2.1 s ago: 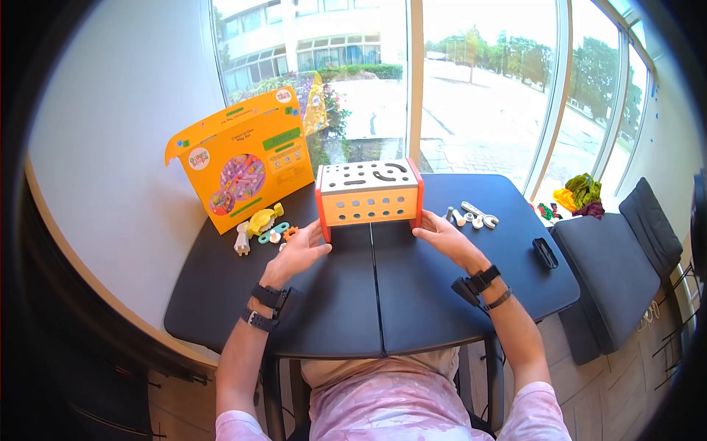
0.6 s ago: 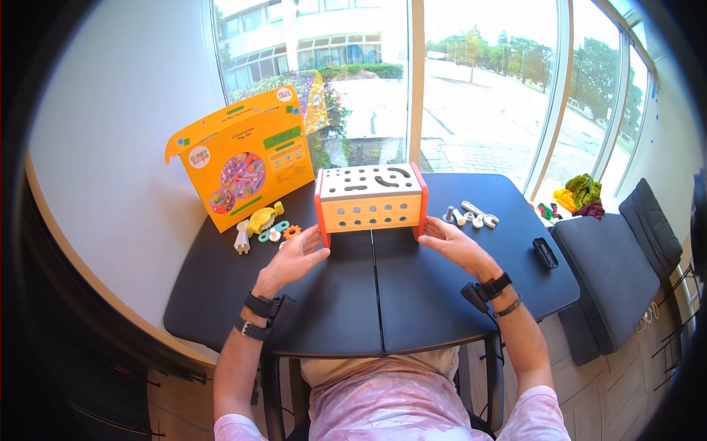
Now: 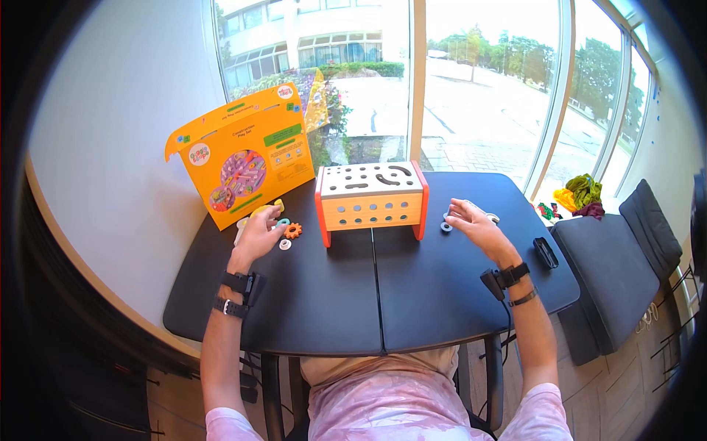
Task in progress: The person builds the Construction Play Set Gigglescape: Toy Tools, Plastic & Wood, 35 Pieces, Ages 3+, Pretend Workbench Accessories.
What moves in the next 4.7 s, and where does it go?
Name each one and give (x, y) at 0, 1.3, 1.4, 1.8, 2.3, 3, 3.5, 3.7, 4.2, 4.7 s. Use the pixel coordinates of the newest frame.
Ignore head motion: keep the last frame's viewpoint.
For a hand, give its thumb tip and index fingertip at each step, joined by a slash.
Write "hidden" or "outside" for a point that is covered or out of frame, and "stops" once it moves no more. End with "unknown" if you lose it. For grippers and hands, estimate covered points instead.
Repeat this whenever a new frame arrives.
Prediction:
wooden toy toolbox with red ends: (371, 202) (379, 217) (379, 217) (379, 218) (401, 224) (408, 223) stops
left hand: (285, 227)/(279, 208) (323, 196)/(317, 204) (325, 199)/(317, 214) (334, 252)/(328, 246) (349, 265)/(347, 258) (335, 257)/(330, 248) (296, 249)/(294, 244) (291, 247)/(289, 242) (255, 230)/(256, 225) (263, 234)/(263, 227)
right hand: (447, 218)/(453, 201) (432, 199)/(432, 193) (432, 205)/(432, 194) (430, 238)/(429, 227) (453, 242)/(450, 229) (499, 218)/(498, 205) (501, 216)/(494, 209) (494, 220)/(485, 210) (496, 224)/(485, 213) (490, 232)/(488, 221)

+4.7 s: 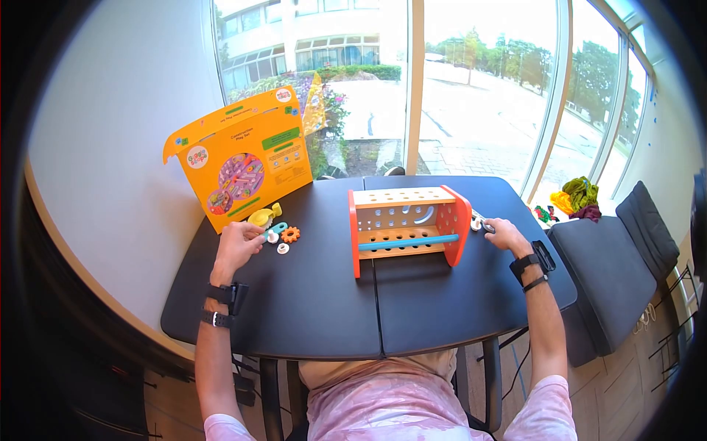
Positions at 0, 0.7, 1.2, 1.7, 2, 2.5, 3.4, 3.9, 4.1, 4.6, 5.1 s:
cream toy wrench: (484, 223) (485, 235) (486, 240) (477, 237) (404, 277) (392, 287) (380, 288) (380, 291) (383, 292) (379, 272) (367, 250)
white toy nut: (283, 248) (283, 248) (284, 247) (302, 254) (353, 277) (364, 287) (365, 271) (369, 266) (374, 269) (376, 257) hidden
left hand: (262, 238)/(261, 231) (269, 241)/(269, 236) (282, 251)/(278, 245) (306, 262)/(301, 251) (350, 283)/(353, 269) (360, 294)/(365, 280) (350, 265)/(357, 264) (341, 252)/(350, 263) (315, 243)/(325, 251) (262, 218)/(269, 222) (264, 229)/(260, 222)
right hand: (488, 235)/(486, 225) (500, 236)/(487, 227) (493, 247)/(494, 241) (487, 256)/(487, 238) (428, 288)/(423, 270) (420, 296)/(408, 278) (398, 316)/(389, 292) (393, 307)/(380, 295) (396, 304)/(384, 294) (383, 274)/(376, 267) (373, 258)/(365, 255)

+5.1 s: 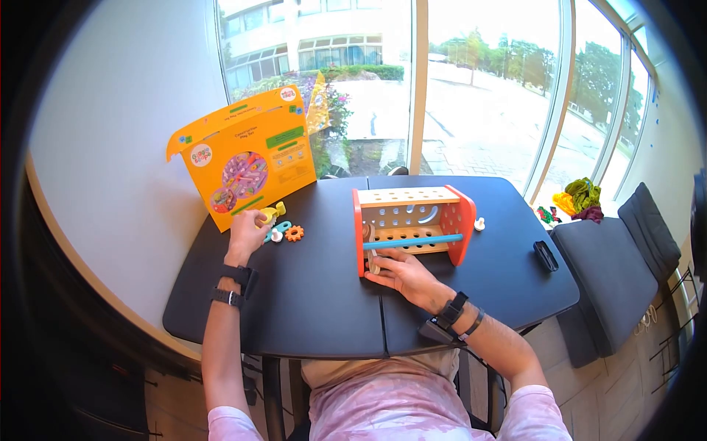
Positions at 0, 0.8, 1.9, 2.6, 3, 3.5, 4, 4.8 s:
white toy bolt: (276, 235) (302, 226) (352, 231) (352, 230) (355, 232) (354, 232) hidden hidden
left hand: (268, 227)/(264, 220) (299, 232)/(294, 228) (350, 236)/(351, 227) (348, 238)/(345, 226) (348, 228)/(350, 229) (347, 226)/(351, 236) (348, 231)/(350, 231) (344, 225)/(343, 215)

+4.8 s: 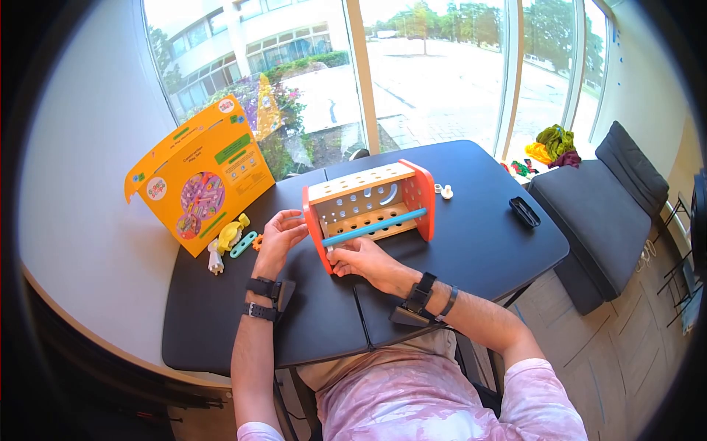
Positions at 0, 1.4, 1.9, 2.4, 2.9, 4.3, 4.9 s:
cream toy wrench: (328, 243) (326, 242) (324, 242) (324, 242) (324, 243) (325, 245) (330, 269)
right hand: (328, 253)/(326, 256) (329, 255)/(327, 255) (325, 254)/(324, 255) (326, 254)/(324, 255) (326, 255)/(324, 257) (329, 259)/(325, 255) (330, 274)/(331, 264)

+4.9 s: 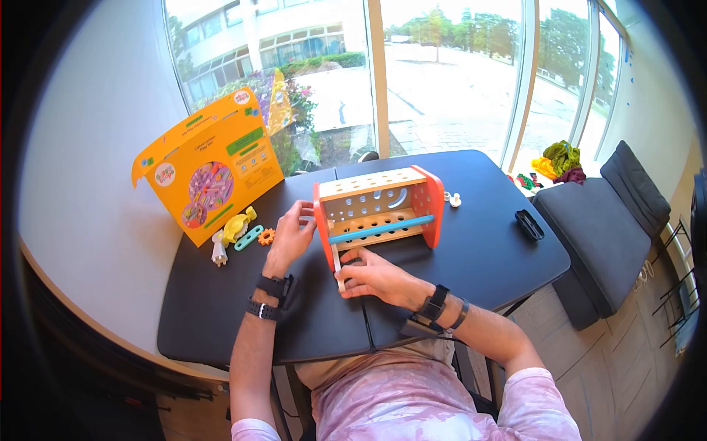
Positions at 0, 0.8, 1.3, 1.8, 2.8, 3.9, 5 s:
wooden toy toolbox with red ends: (378, 213) (378, 215) (349, 221) (340, 221) stops
cream toy wrench: (337, 268) (458, 187) (428, 195) (399, 218) (334, 244) (336, 249) (372, 274)
gray toy nut: hidden hidden hidden (419, 212) (419, 212) (411, 207) (383, 252)
left hand: (315, 218)/(313, 207) (318, 230)/(311, 195) (289, 234)/(286, 204) (290, 238)/(289, 216) (335, 264)/(337, 256) (315, 265)/(313, 259) (368, 303)/(371, 285)
right hand: (338, 273)/(338, 264) (452, 200)/(447, 196) (424, 211)/(417, 209) (400, 242)/(394, 227) (382, 253)/(383, 256) (422, 207)/(413, 209) (391, 240)/(395, 252)

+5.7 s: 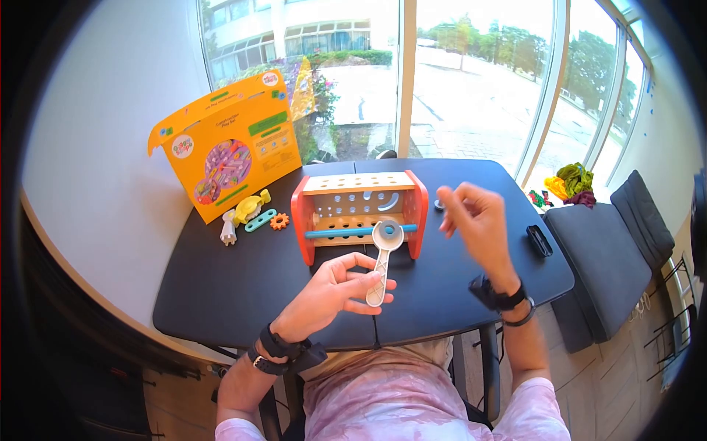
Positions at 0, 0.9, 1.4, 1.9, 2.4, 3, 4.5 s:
cream toy wrench: (382, 261) (377, 228) (378, 214) (376, 213) stops
gray toy nut: (389, 232) (377, 205) (378, 196) stops
gray toy bolt: (439, 204) (444, 188) (407, 147) (380, 164) (376, 167) (374, 170) (374, 176)
left hand: (378, 274)/(382, 272) (373, 240)/(381, 233) (376, 222)/(383, 224) (374, 220)/(381, 221) (373, 215)/(380, 218) (374, 211)/(381, 216) (375, 210)/(384, 214)
right hand: (439, 193)/(445, 215) (442, 188)/(447, 184) (413, 156)/(410, 147) (386, 162)/(382, 153) (378, 166)/(369, 158) (376, 173)/(367, 166) (364, 172)/(383, 173)

